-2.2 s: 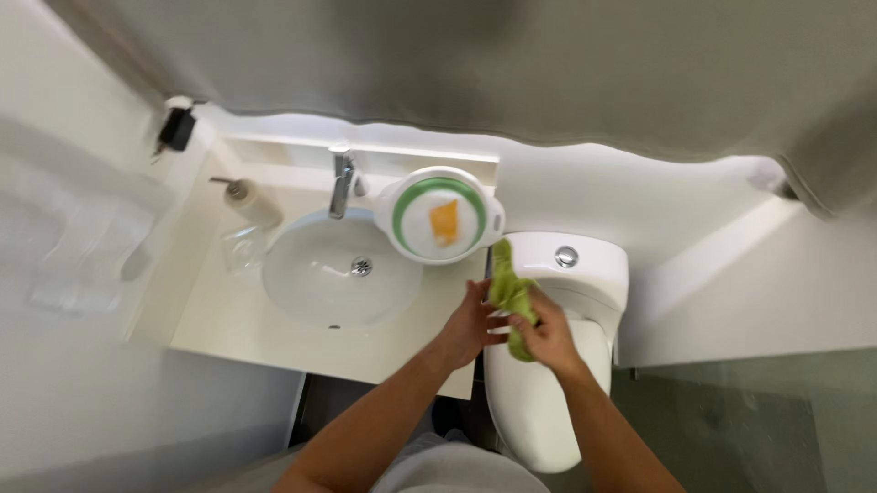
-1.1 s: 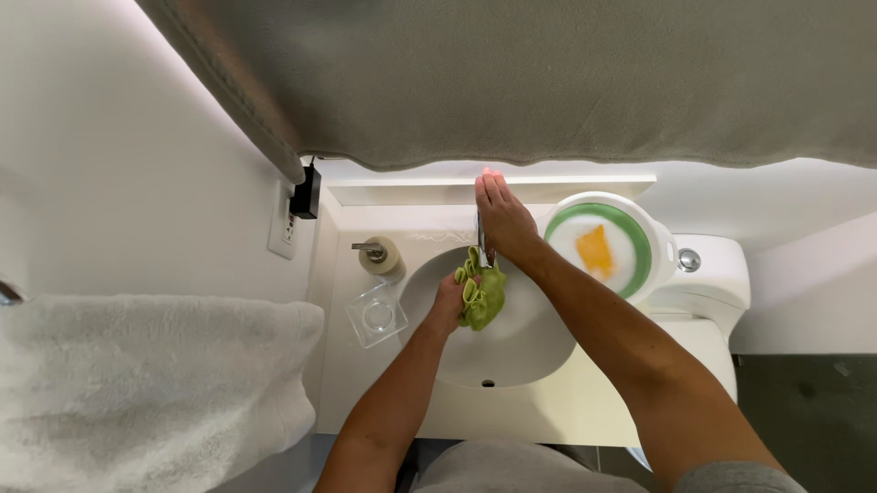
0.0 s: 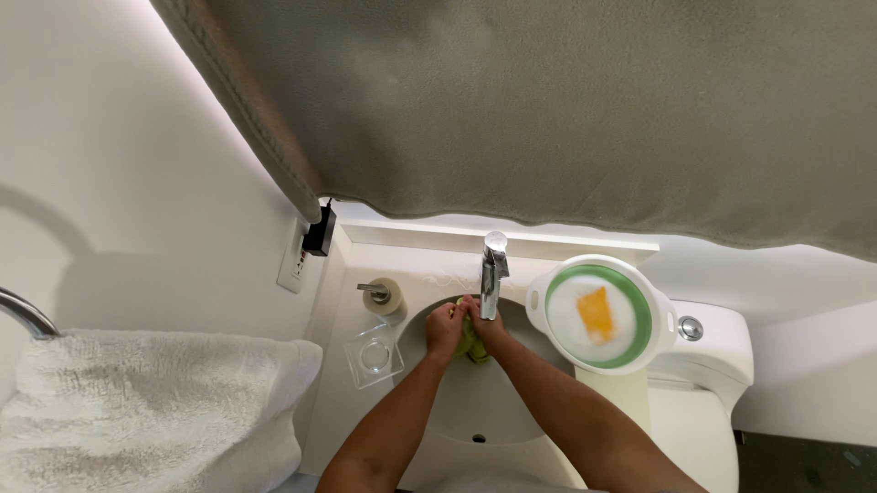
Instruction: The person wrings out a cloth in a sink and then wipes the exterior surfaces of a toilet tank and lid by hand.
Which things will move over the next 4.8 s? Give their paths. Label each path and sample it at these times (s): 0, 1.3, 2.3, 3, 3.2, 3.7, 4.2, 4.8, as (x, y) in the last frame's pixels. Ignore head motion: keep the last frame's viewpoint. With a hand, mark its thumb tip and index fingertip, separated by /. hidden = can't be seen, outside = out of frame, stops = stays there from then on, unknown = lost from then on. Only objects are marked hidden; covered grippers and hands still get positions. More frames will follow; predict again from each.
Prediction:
green cloth: (470, 342) (484, 342) (481, 354) (472, 353) (476, 359) (466, 347) (463, 348) (472, 360)
left hand: (461, 300)/(459, 314) (461, 276)/(471, 300) (478, 289)/(484, 313) (465, 336)/(465, 308) (499, 336)/(504, 323) (460, 293)/(460, 310) (437, 296)/(451, 306) (507, 307)/(501, 319)
right hand: (459, 298)/(460, 305) (476, 321)/(482, 325) (481, 327)/(487, 331) (471, 326)/(479, 321) (493, 332)/(481, 321) (465, 337)/(466, 338) (470, 306)/(471, 311) (495, 343)/(500, 333)

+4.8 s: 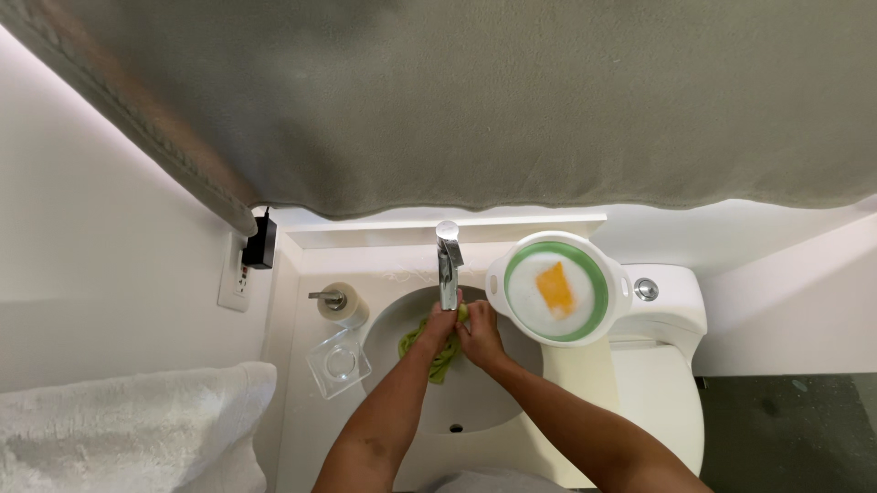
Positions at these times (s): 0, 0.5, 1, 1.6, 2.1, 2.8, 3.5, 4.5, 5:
green cloth: (438, 348) (426, 317) (424, 316) (459, 320) (445, 330) (440, 329) (457, 340) (444, 323) (461, 334)
left hand: (467, 290)/(463, 303) (404, 288)/(416, 306) (422, 325)/(411, 309) (464, 325)/(461, 318) (428, 310)/(428, 302) (431, 307)/(431, 327) (452, 315)/(448, 313) (442, 330)/(427, 300) (449, 332)/(455, 315)
right hand: (459, 328)/(463, 316) (422, 349)/(425, 315) (427, 317)/(436, 303) (457, 333)/(468, 309) (438, 324)/(428, 326) (451, 334)/(454, 314) (440, 334)/(443, 347) (440, 315)/(443, 326) (445, 340)/(446, 336)

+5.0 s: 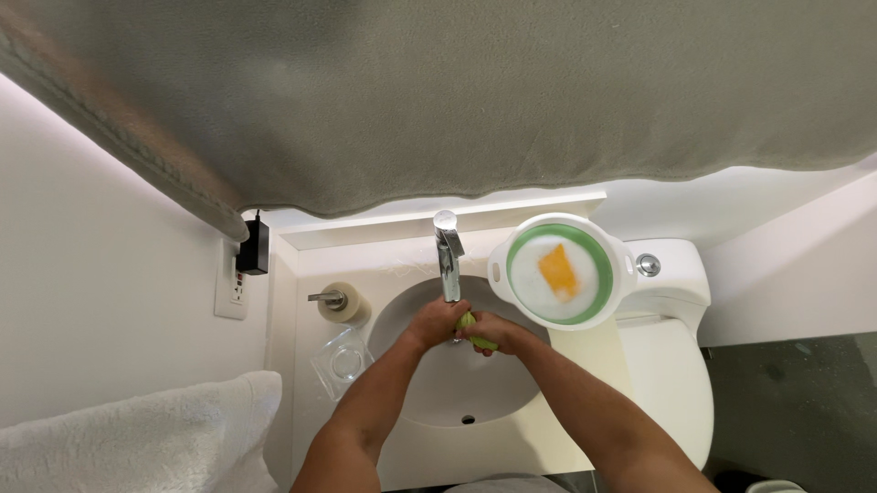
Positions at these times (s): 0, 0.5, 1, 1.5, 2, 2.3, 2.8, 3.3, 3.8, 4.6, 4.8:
green cloth: (474, 330) (450, 307) (451, 308) (466, 325) (438, 313) (443, 337) (454, 340) (457, 339) (440, 334) (428, 304) (420, 309)
left hand: (462, 328)/(467, 311) (448, 316)/(440, 316) (445, 298)/(438, 293) (460, 273)/(462, 285) (428, 298)/(426, 311) (439, 315)/(433, 313) (462, 310)/(452, 314) (452, 292)/(454, 305) (421, 297)/(408, 299) (407, 281)/(414, 289) (394, 283)/(407, 296)
right hand: (459, 337)/(459, 333) (456, 322)/(460, 312) (451, 322)/(460, 297) (474, 312)/(472, 318) (442, 298)/(438, 296) (443, 302)/(441, 302) (462, 315)/(452, 308) (458, 302)/(457, 292) (435, 296)/(440, 296) (443, 320)/(442, 324) (452, 301)/(448, 298)

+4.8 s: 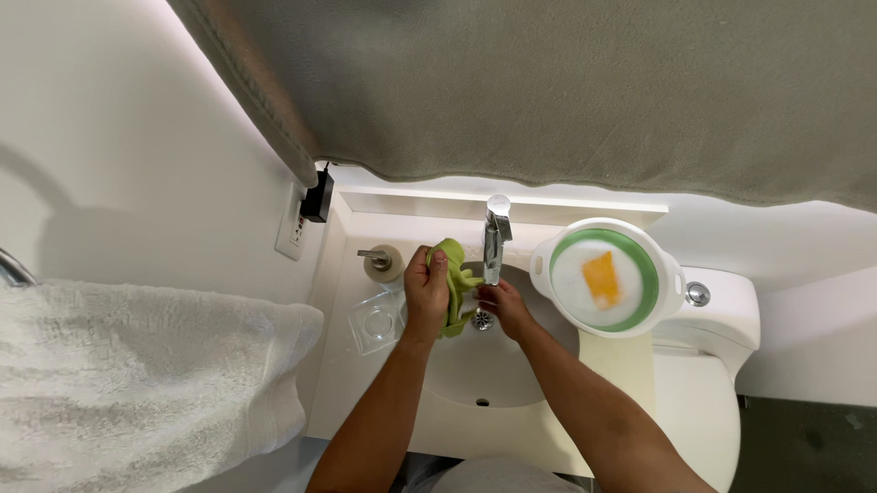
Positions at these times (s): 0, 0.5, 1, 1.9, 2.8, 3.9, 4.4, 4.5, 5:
green cloth: (455, 285) (468, 302) (485, 315) (470, 295) (494, 328) (472, 330) (484, 332) (495, 334) (506, 360)
left hand: (437, 252)/(446, 266) (436, 271)/(440, 278) (494, 305)/(494, 293) (478, 298)/(478, 289) (519, 352)/(488, 305) (461, 348)/(470, 320) (473, 338)/(466, 308) (475, 355)/(464, 303) (486, 326)/(508, 315)
right hand: (485, 287)/(482, 284) (486, 298)/(484, 296) (493, 295)/(485, 283) (447, 341)/(471, 300) (496, 331)/(488, 299) (480, 353)/(477, 319) (473, 352)/(476, 343) (484, 341)/(489, 338) (478, 368)/(479, 358)

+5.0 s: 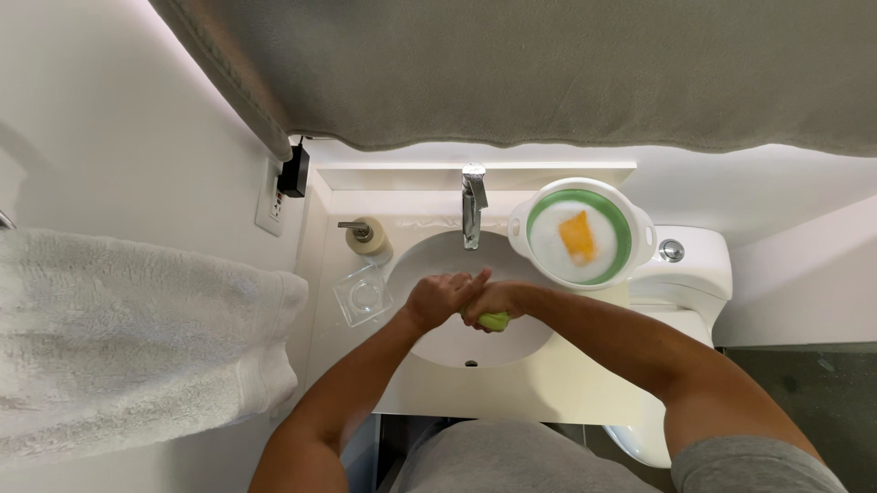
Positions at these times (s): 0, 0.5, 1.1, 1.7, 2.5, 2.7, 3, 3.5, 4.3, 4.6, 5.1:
green cloth: (491, 318) (460, 296) (470, 303) (482, 312) (463, 284) hidden hidden hidden (471, 285) (486, 293) (480, 295)
left hand: (469, 287)/(489, 273) (453, 297)/(451, 291) (462, 322)/(461, 301) (472, 296)/(486, 293) (453, 280)/(450, 279) (462, 288)/(460, 281) (478, 297)/(470, 293) (496, 304)/(483, 294) (472, 305)/(458, 271) (476, 299)/(492, 285) (461, 282)/(462, 274)
right hand: (465, 327)/(466, 319) (461, 310)/(468, 301) (472, 313)/(472, 292) (471, 336)/(469, 328) (457, 259)/(455, 259) (457, 265)/(451, 258) (456, 273)/(452, 266) (460, 281)/(473, 279) (482, 267)/(477, 272) (484, 276)/(482, 293) (479, 265)/(467, 302)

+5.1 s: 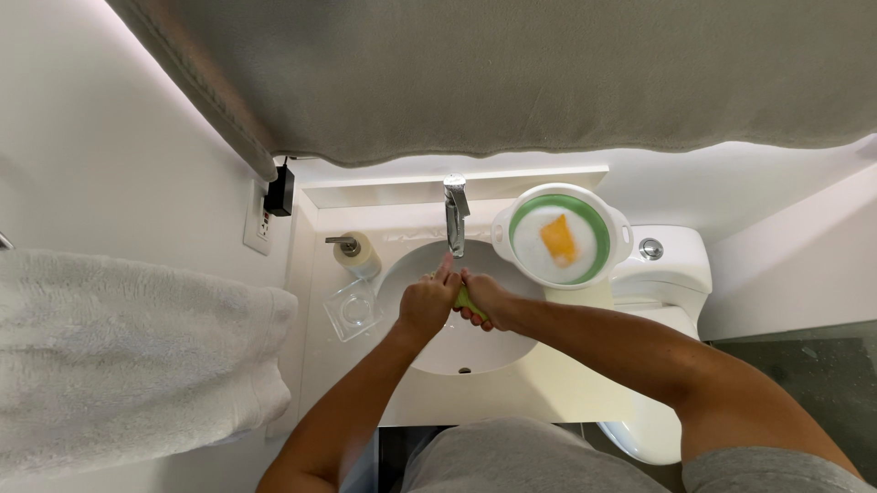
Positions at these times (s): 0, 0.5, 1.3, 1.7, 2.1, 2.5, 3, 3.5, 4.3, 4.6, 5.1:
green cloth: (467, 300) (456, 288) (438, 268) (440, 275) (451, 274) (449, 272) (473, 289) (627, 322) outside outside outside
left hand: (449, 289)/(449, 281) (456, 268)/(444, 264) (469, 274)/(455, 272) (469, 285)/(456, 285) (469, 301)/(434, 256) (436, 271)/(434, 275) (459, 282)/(453, 282) (502, 301)/(497, 291) outside outside (784, 453)/(777, 437)
right hand: (465, 271)/(456, 308) (439, 246)/(447, 255) (438, 250)/(435, 248) (438, 261)/(434, 258) (456, 270)/(458, 248) (442, 289)/(453, 277) (459, 308)/(480, 304) (775, 364)/(735, 350) outside outside outside

